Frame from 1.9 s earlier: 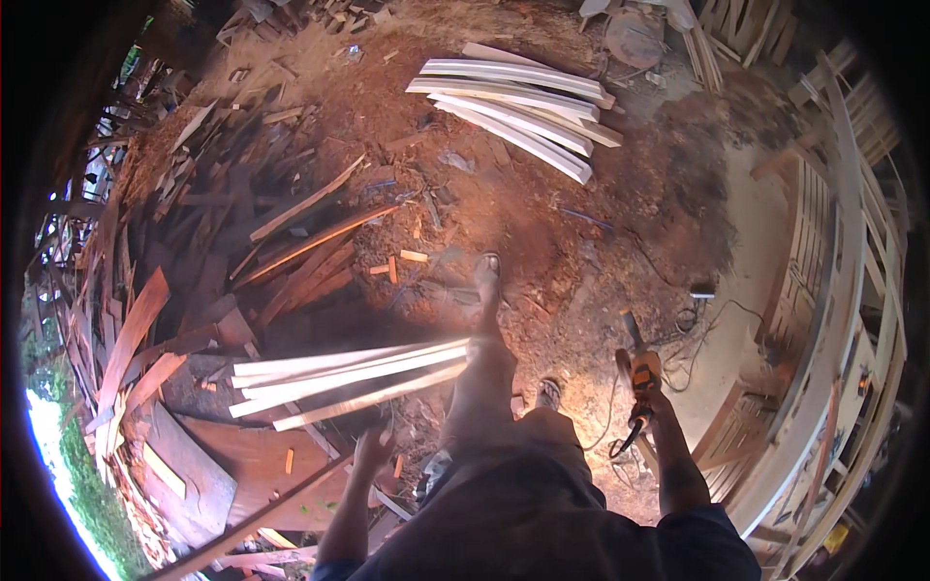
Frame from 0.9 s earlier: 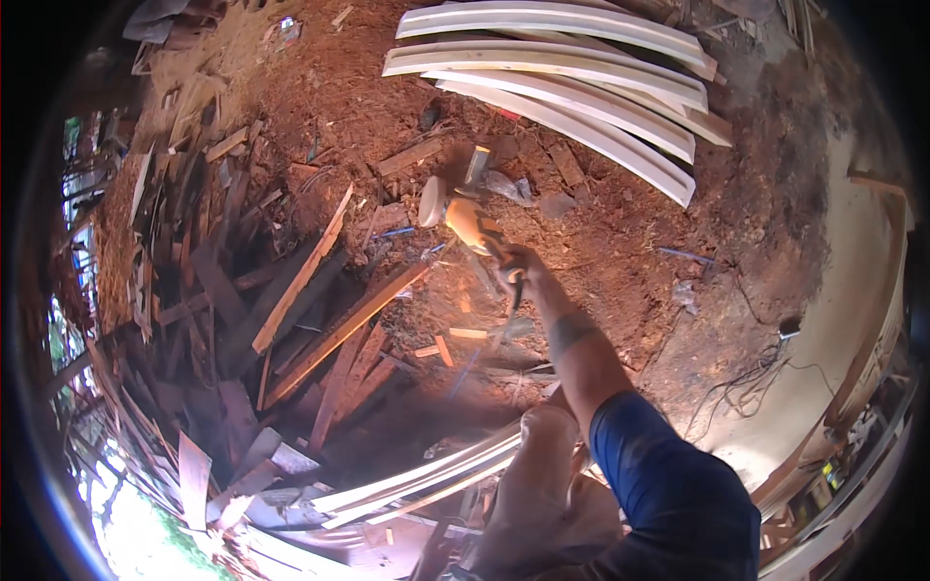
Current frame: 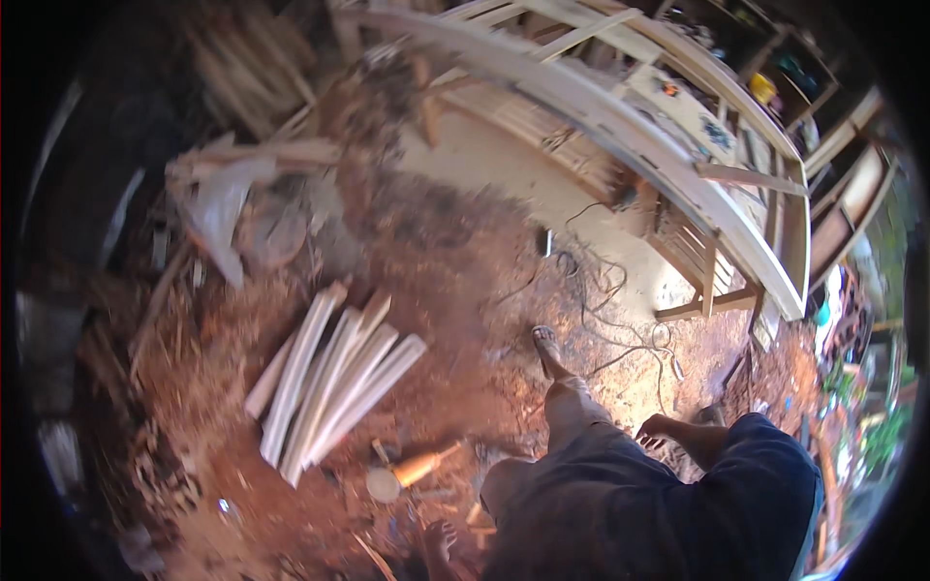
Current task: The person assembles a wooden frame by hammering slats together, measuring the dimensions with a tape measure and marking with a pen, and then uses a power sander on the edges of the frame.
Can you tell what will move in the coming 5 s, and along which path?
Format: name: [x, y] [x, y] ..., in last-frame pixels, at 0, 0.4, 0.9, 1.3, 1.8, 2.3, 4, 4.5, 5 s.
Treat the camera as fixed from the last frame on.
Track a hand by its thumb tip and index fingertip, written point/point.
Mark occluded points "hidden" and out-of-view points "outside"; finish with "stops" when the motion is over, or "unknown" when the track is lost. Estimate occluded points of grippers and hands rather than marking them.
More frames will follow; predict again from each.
large rectangular wooden frame: [639, 109] [639, 109] [640, 76] [590, 59] [608, 51] [623, 62] hidden [657, 93] [688, 163]
left hand: [442, 519]/[445, 520] [449, 370]/[448, 370] [424, 79]/[435, 90] [491, 61]/[465, 65] [451, 58]/[466, 64] [444, 30]/[465, 42] unknown
right hand: [636, 436]/[634, 439] [624, 247]/[612, 248] [670, 198]/[660, 190] [701, 229]/[688, 213] [682, 212]/[669, 194] [689, 185]/[681, 176] [710, 113]/[697, 120] [690, 108]/[674, 111] [671, 167]/[652, 170]

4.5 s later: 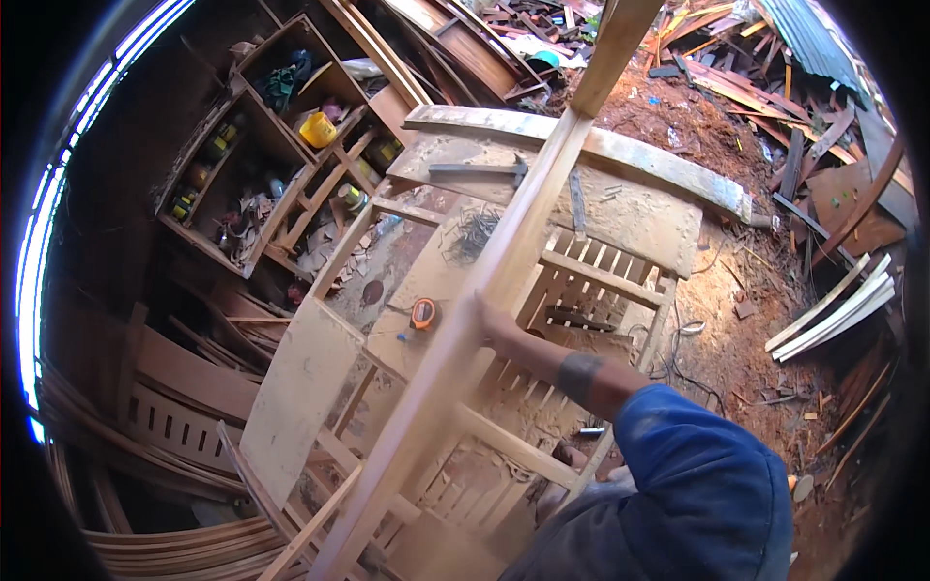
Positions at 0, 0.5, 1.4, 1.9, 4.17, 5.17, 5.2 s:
large rectangular wooden frame: [436, 334] [592, 326] [381, 334] [441, 347] [535, 243] [521, 248] [521, 248]
right hand: [477, 291]/[471, 313] [654, 371]/[640, 388] [576, 524]/[576, 504] [555, 508]/[564, 488] [759, 395]/[754, 407] [748, 430]/[741, 438] [746, 442]/[737, 449]

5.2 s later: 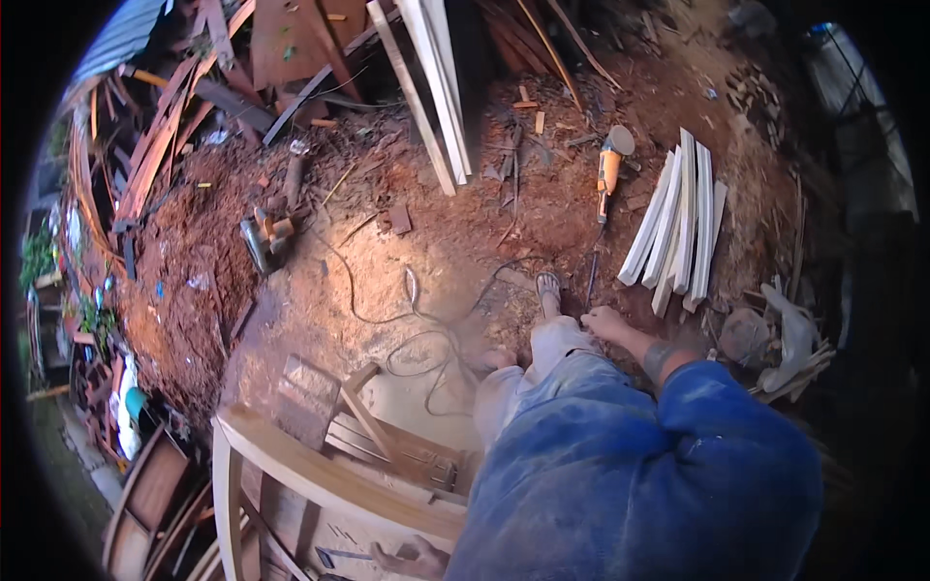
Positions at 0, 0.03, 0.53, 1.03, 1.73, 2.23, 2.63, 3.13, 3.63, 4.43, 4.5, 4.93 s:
orange power sander: [609, 168] [609, 168] [609, 168] [612, 176] [629, 131] [517, 149] [364, 228] [259, 258] [192, 332] [146, 502] [148, 497] [179, 438]
left hand: [405, 532]/[376, 540] [400, 523]/[369, 531] [500, 337]/[493, 331] [534, 223]/[524, 223] [463, 125]/[462, 124] [496, 107]/[501, 104] [392, 151]/[399, 150] [199, 207]/[208, 205] [172, 304]/[186, 311] [192, 494]/[201, 508] [190, 483]/[198, 495] [185, 398]/[196, 398]
right hand: [579, 320]/[583, 326] [590, 322]/[593, 329] [616, 290]/[615, 300] [593, 231]/[605, 233] [617, 133]/[615, 136] [480, 144]/[492, 166] [257, 255]/[272, 275] [133, 327]/[168, 315] [98, 349]/[128, 347] [129, 470]/[140, 460] [126, 467]/[140, 458] [135, 430]/[157, 438]

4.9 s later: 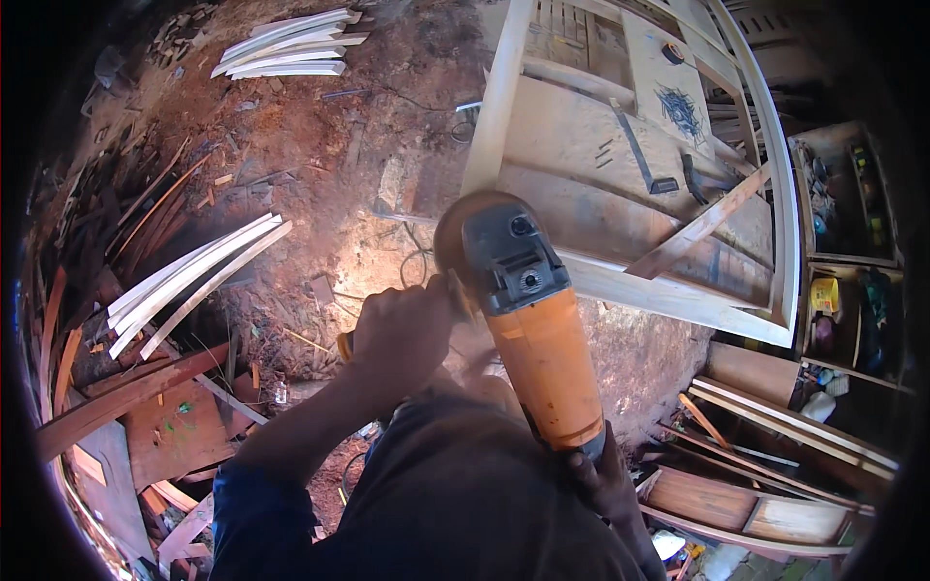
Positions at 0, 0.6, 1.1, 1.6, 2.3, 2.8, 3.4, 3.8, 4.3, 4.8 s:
orange power sander: [541, 349] [564, 372] [558, 385] [546, 381] [588, 189] [600, 135] [591, 325] [584, 357] [601, 362] [751, 391]
left hand: [451, 326]/[439, 301] [477, 330]/[476, 309] [478, 338]/[479, 319] [462, 340]/[459, 320] [520, 205]/[494, 203] [538, 141]/[501, 138] [528, 342]/[502, 341] [517, 350]/[484, 344] [547, 348]/[527, 331] [737, 371]/[733, 357]
right hand: [574, 454]/[586, 424] [523, 437]/[545, 413] [521, 448]/[542, 422] [557, 483]/[569, 445] [679, 268]/[670, 248] [677, 183]/[669, 182] [652, 407]/[654, 371] [622, 445]/[629, 409] [637, 448]/[642, 410] [753, 453]/[734, 444]

